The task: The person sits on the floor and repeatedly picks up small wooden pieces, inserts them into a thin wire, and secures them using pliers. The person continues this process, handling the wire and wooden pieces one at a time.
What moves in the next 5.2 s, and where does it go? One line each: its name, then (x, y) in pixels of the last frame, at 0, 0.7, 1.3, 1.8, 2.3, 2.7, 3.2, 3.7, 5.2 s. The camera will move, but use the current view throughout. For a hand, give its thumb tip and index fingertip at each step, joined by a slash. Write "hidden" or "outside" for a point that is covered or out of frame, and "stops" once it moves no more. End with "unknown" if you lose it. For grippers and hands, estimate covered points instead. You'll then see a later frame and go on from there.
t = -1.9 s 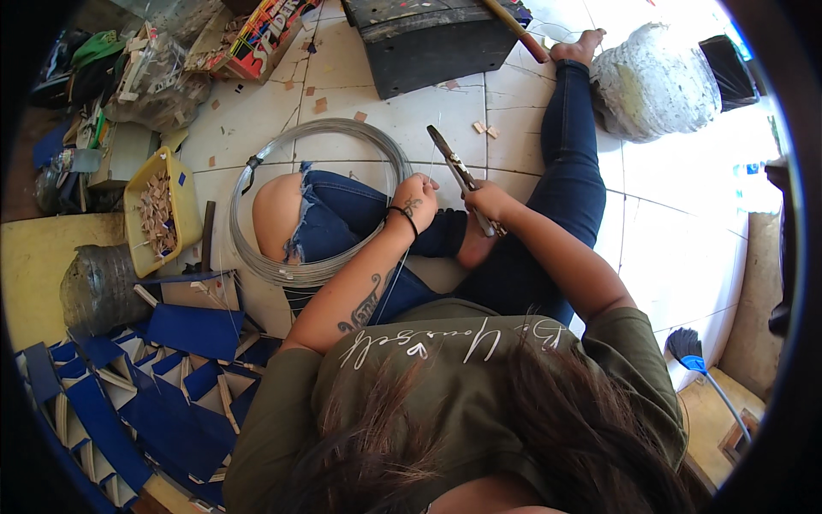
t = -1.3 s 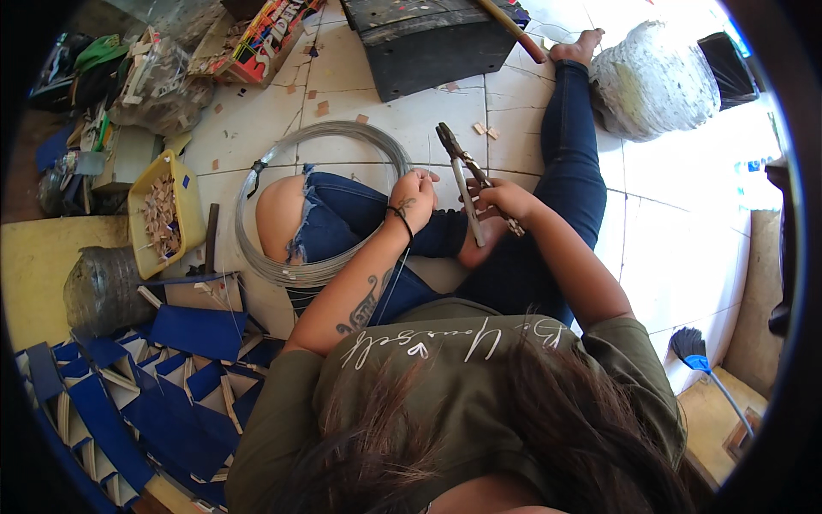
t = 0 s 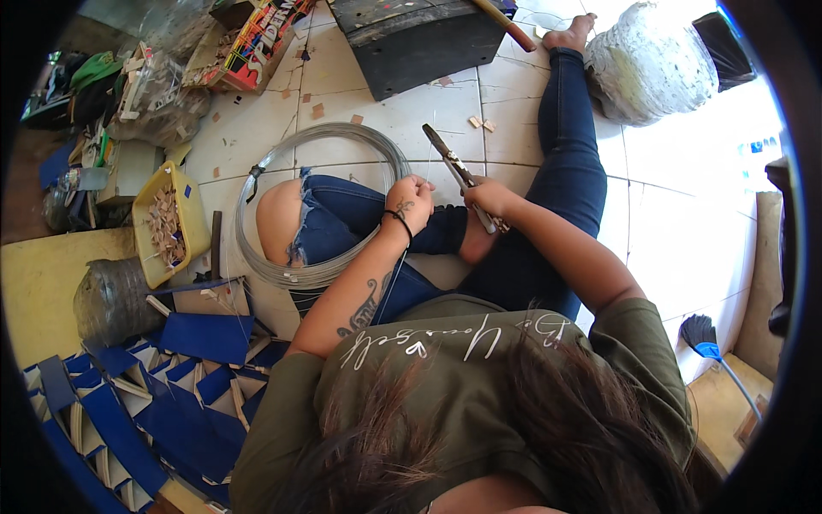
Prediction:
long metal pliers: (459, 171) (462, 171) (451, 178) (457, 170) (455, 174) (455, 173) (458, 169) (450, 186) (457, 188)
left hand: (426, 184)/(432, 189) (424, 177)/(431, 182) (420, 168)/(427, 172) (420, 178)/(427, 184) (424, 185)/(426, 192) (422, 185)/(424, 192) (420, 176)/(426, 184) (420, 168)/(427, 176) (418, 169)/(425, 175)
right hand: (467, 199)/(468, 199) (473, 198)/(461, 189) (477, 215)/(454, 198) (469, 205)/(464, 206) (461, 201)/(462, 206) (462, 201)/(462, 202) (465, 197)/(457, 199) (478, 224)/(454, 206) (485, 227)/(460, 206)

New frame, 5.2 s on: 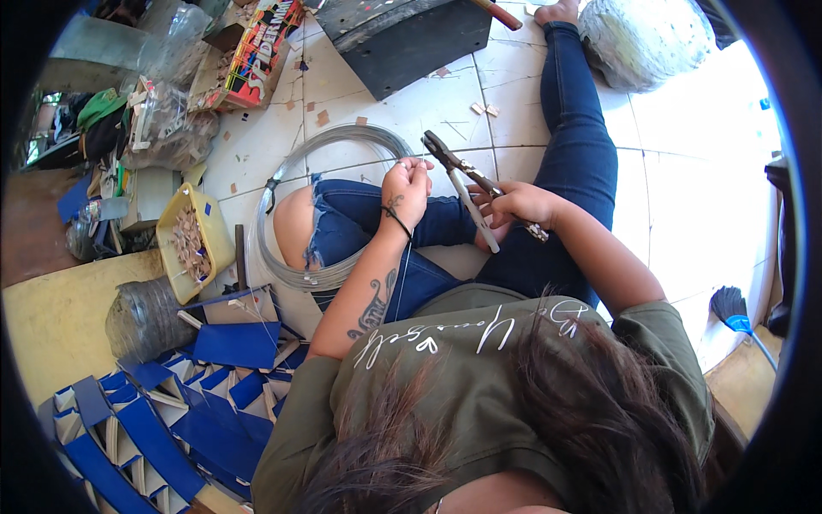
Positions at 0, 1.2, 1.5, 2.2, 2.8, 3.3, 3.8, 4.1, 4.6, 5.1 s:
long metal pliers: (465, 177) (463, 173) (467, 168) (460, 175) (459, 170) (461, 173) (468, 138) (421, 132) (418, 133) (384, 120)
left hand: (424, 163)/(431, 168) (434, 173)/(449, 189) (427, 169)/(444, 182) (423, 153)/(431, 171) (429, 169)/(434, 182) (430, 169)/(434, 182) (373, 159)/(388, 164) (384, 160)/(396, 167) stops
right hand: (496, 213)/(471, 195) (473, 200)/(474, 199) (482, 202)/(473, 196) (492, 210)/(473, 202) (473, 203)/(467, 199) (469, 202)/(469, 191) (470, 157)/(483, 145) (418, 151)/(440, 134) (420, 156)/(435, 124) (415, 130)/(401, 112)

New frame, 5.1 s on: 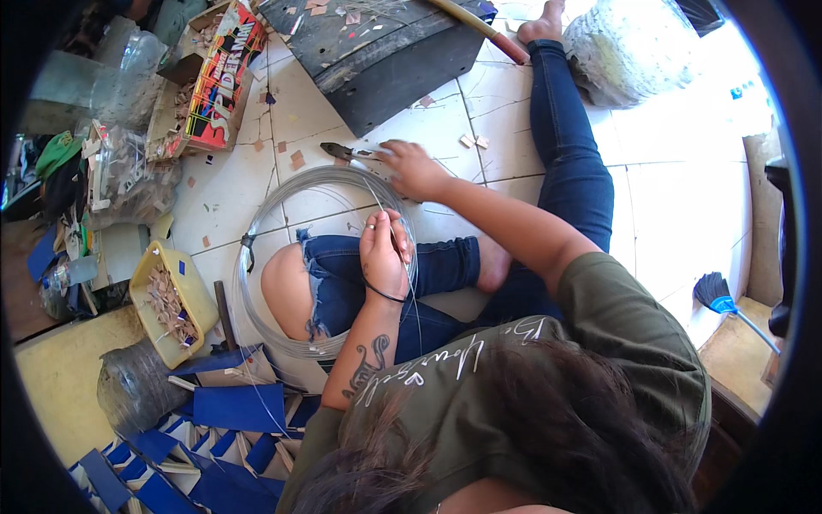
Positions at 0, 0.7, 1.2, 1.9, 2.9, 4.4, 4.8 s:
small brown square wooden chip: hidden (426, 101) (426, 101) (426, 101) (420, 140) (419, 153) (419, 153)
left hand: (382, 213)/(397, 217) (387, 211)/(402, 217) (392, 211)/(404, 215) (392, 213)/(406, 217) (394, 213)/(409, 217) stops
right hand: (400, 167)/(384, 148) (444, 154)/(438, 126) (429, 154)/(425, 124) (471, 124)/(492, 106) (429, 171)/(429, 138) (486, 146)/(484, 135) (464, 179)/(450, 159)

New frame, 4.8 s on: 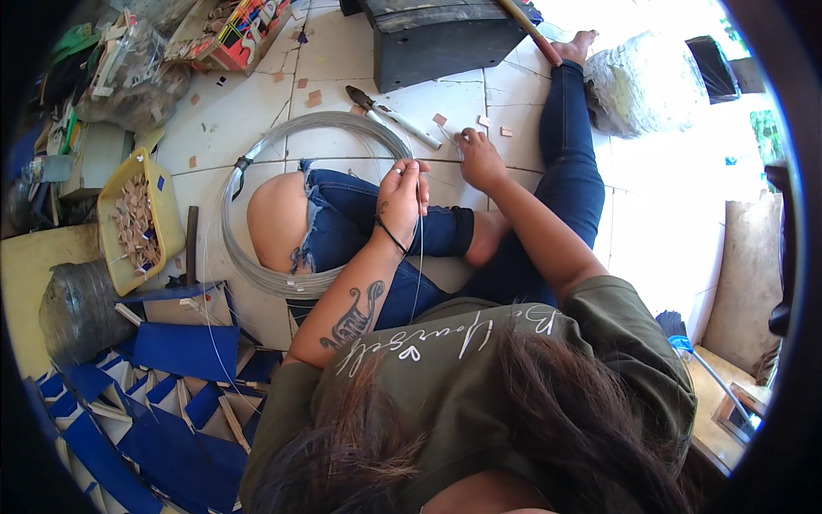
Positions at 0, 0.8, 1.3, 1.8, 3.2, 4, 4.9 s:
bunch of short cut wire pieces: (452, 136) (451, 140) (453, 139) (455, 145) outside hidden outside
right hand: (468, 159)/(459, 138) (453, 151)/(460, 136) (463, 149)/(467, 139) (464, 158)/(470, 154) outside (466, 183)/(462, 166) (475, 2)/(478, 9)

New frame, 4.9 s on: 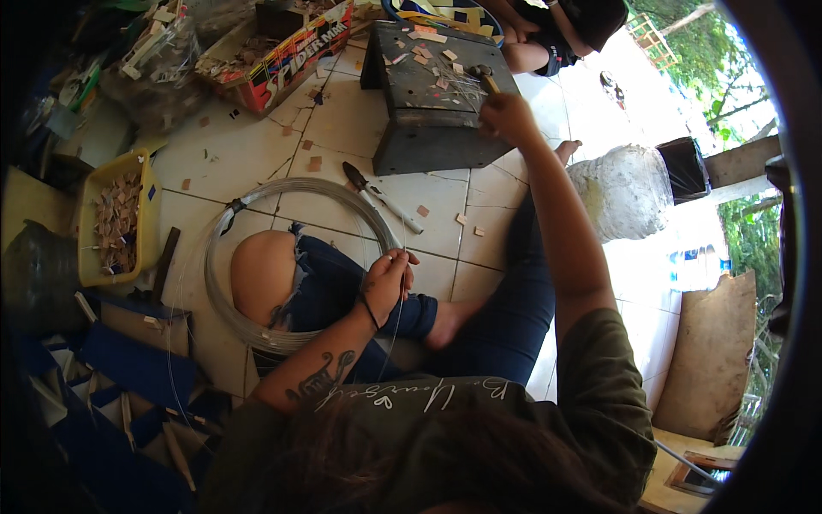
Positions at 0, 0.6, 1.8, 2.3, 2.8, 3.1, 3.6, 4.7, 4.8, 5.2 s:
long metal pliers: (375, 198) (375, 198) (453, 286) (459, 286) (456, 285) (451, 285) (445, 260) (431, 261) (430, 262) (451, 262)
left hand: (403, 253)/(415, 264) (414, 259)/(426, 269) (416, 259)/(429, 272) (424, 262)/(431, 274) (423, 261)/(427, 271) (420, 262)/(423, 272) (408, 272)/(409, 278) (395, 264)/(390, 265) (398, 265)/(391, 264) (403, 262)/(400, 265)
right hand: (483, 109)/(482, 116) (417, 238)/(424, 209) (472, 334)/(451, 298) (466, 326)/(452, 296) (463, 326)/(449, 298) (453, 326)/(440, 312) (438, 290)/(433, 293) (428, 283)/(428, 287) (428, 282)/(429, 288) (451, 284)/(437, 277)

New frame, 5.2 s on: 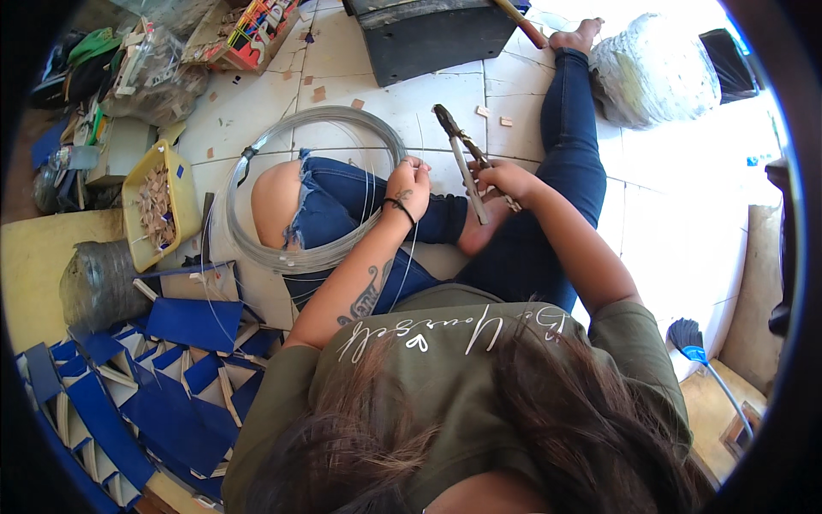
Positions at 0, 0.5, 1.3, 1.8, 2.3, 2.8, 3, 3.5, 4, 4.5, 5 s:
long metal pliers: (465, 153) (456, 161) (458, 166) (458, 168) (456, 158) (464, 166) (458, 169) (463, 162) (458, 173) (459, 165) (463, 172)
left hand: (422, 165)/(423, 169) (428, 163)/(433, 167) (430, 173)/(430, 180) (429, 173)/(427, 179) (425, 166)/(429, 174) (425, 157)/(431, 163) (425, 157)/(430, 162) (427, 165)/(435, 175) (425, 179)/(429, 186) (424, 175)/(427, 183) (425, 165)/(431, 173)
right hand: (479, 180)/(465, 176) (485, 197)/(465, 182) (474, 199)/(472, 201) (474, 199)/(470, 197) (477, 184)/(477, 179) (494, 203)/(475, 184) (488, 205)/(470, 187) (479, 204)/(473, 205) (471, 205)/(471, 207) (475, 196)/(476, 188) (497, 216)/(471, 190)

